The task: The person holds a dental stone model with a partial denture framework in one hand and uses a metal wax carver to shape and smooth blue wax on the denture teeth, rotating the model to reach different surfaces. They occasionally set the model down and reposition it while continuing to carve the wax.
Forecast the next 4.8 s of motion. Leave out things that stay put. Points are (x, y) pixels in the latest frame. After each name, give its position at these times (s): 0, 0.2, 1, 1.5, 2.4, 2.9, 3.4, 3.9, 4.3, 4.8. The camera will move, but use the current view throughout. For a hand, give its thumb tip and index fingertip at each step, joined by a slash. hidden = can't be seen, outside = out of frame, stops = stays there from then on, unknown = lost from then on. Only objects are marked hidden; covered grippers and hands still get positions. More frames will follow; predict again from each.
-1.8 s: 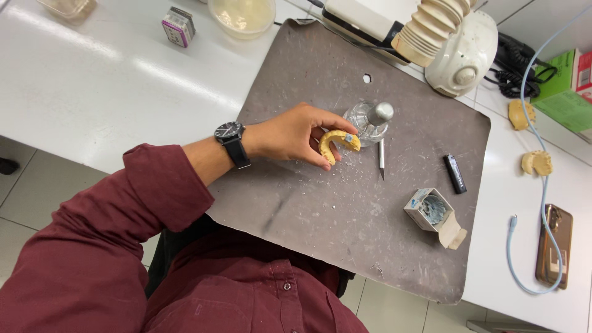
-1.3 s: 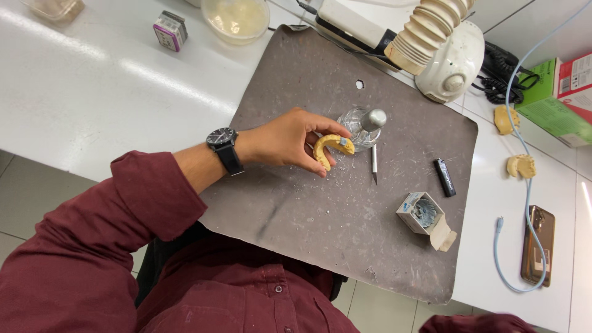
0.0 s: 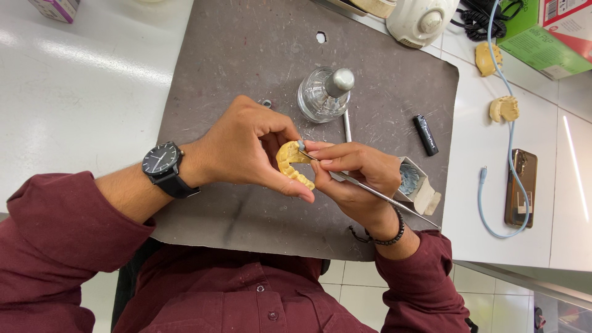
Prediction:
long metal wax carver: (370, 189) (369, 187) (366, 190) (363, 192) (368, 195) (365, 195) (367, 193) (364, 196) (396, 184) (381, 186)
left hand: (305, 198)/(295, 157) (304, 200)/(294, 157) (304, 199)/(290, 155) (303, 199)/(291, 154) (299, 199)/(294, 162) (300, 197)/(292, 161) (301, 201)/(293, 158) (303, 202)/(292, 157) (282, 191)/(310, 151) (296, 186)/(309, 149)
right hand: (313, 165)/(327, 164) (314, 162)/(328, 161) (311, 162)/(325, 163) (308, 165)/(324, 164) (310, 168)/(326, 167) (310, 166)/(324, 165) (307, 169)/(322, 167) (308, 167)/(323, 165) (348, 146)/(365, 149) (329, 158)/(344, 157)

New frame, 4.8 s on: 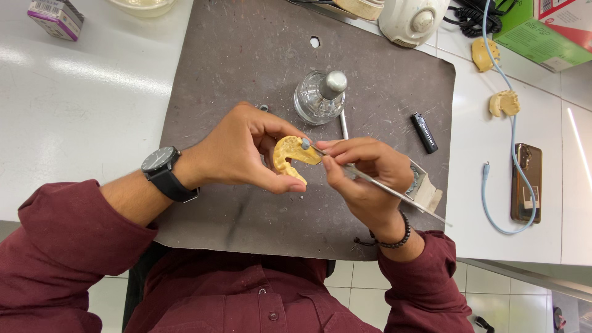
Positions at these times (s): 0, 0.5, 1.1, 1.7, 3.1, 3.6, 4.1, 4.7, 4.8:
yellow dental arch model with blue wax tooth: (291, 155) (289, 155) (288, 155) (292, 157) (291, 159) (298, 145) (298, 130) (298, 132) (296, 136)
long metal wax carver: (380, 185) (363, 201) (363, 199) (363, 195) (364, 195) (393, 178) (389, 180) (377, 190) (383, 192)
left hand: (296, 187)/(307, 151) (299, 187)/(303, 154) (300, 187)/(304, 150) (301, 189)/(307, 151) (303, 190)/(306, 151) (297, 178)/(322, 133) (297, 152)/(321, 111) (296, 156)/(319, 115) (296, 153)/(318, 119)
right hand: (328, 159)/(342, 157) (309, 165)/(325, 164) (309, 162)/(326, 162) (311, 160)/(328, 161) (311, 162)/(325, 163) (345, 139)/(359, 144) (337, 144)/(351, 148) (338, 150)/(343, 144) (347, 149)/(344, 144)

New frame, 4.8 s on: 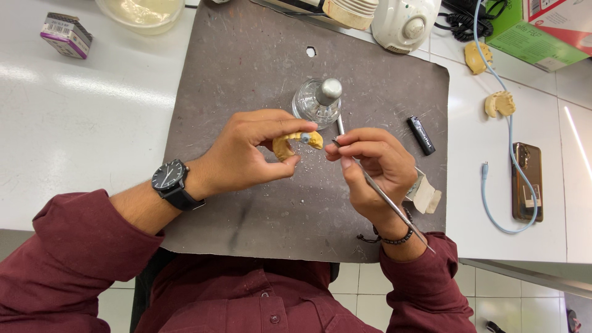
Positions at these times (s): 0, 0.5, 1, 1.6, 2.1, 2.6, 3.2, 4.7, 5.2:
yellow dental arch model with blue wax tooth: (295, 142) (288, 145) (286, 152) (286, 159) (285, 160) (285, 159) (284, 160) stops
long metal wax carver: (382, 194) (384, 176) (379, 172) (362, 181) (362, 182) (365, 182) (362, 186) stops
left hand: (296, 158)/(316, 125) (303, 178)/(314, 135) (292, 178)/(309, 135) (313, 174)/(299, 148) (310, 175)/(297, 148) (310, 177)/(295, 149) stops
right hand: (345, 153)/(342, 148) (346, 148)/(336, 150) (333, 157)/(339, 155) (317, 163)/(331, 164) (316, 164)/(328, 166) stops

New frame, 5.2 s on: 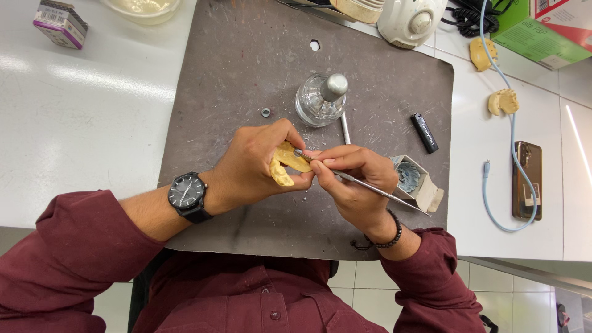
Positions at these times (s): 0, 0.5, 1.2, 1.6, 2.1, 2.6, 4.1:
right hand: (317, 165)/(329, 165) (324, 164)/(338, 166) (319, 166)/(332, 166) (317, 168)/(328, 168) (326, 164)/(341, 165) (320, 168)/(333, 169) (317, 168)/(329, 168)

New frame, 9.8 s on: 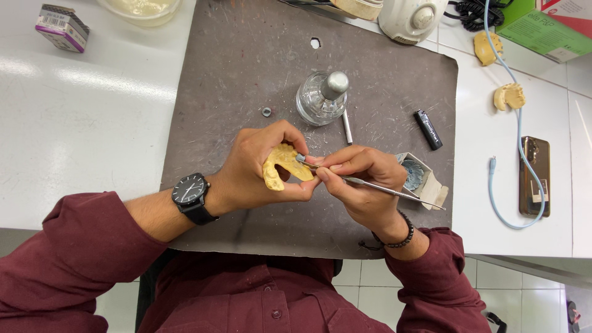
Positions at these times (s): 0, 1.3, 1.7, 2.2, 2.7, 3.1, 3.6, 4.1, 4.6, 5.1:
yellow dental arch model with blue wax tooth: (285, 163) (287, 163) (289, 165) (290, 167) (295, 164) (301, 157) (303, 150) (291, 161) stops
long metal wax carver: (374, 185) (372, 189) (373, 186) (375, 189) (413, 171) (374, 189) (374, 190) (406, 177) (382, 169) (375, 176)
left hand: (315, 183)/(301, 153) (317, 179)/(302, 149) (316, 175)/(300, 149) (317, 178)/(305, 146) (303, 158)/(312, 136) (310, 178)/(322, 136) (307, 162)/(324, 133) (315, 182)/(307, 150) (321, 178)/(304, 150) (320, 178)/(306, 153)
right hand: (324, 170)/(335, 173) (322, 171)/(337, 174) (323, 169)/(337, 168) (331, 167)/(344, 167) (381, 144)/(360, 130) (329, 149)/(321, 136) (326, 150)/(323, 134) (381, 147)/(346, 153) (332, 161)/(333, 152) (324, 165)/(332, 164)

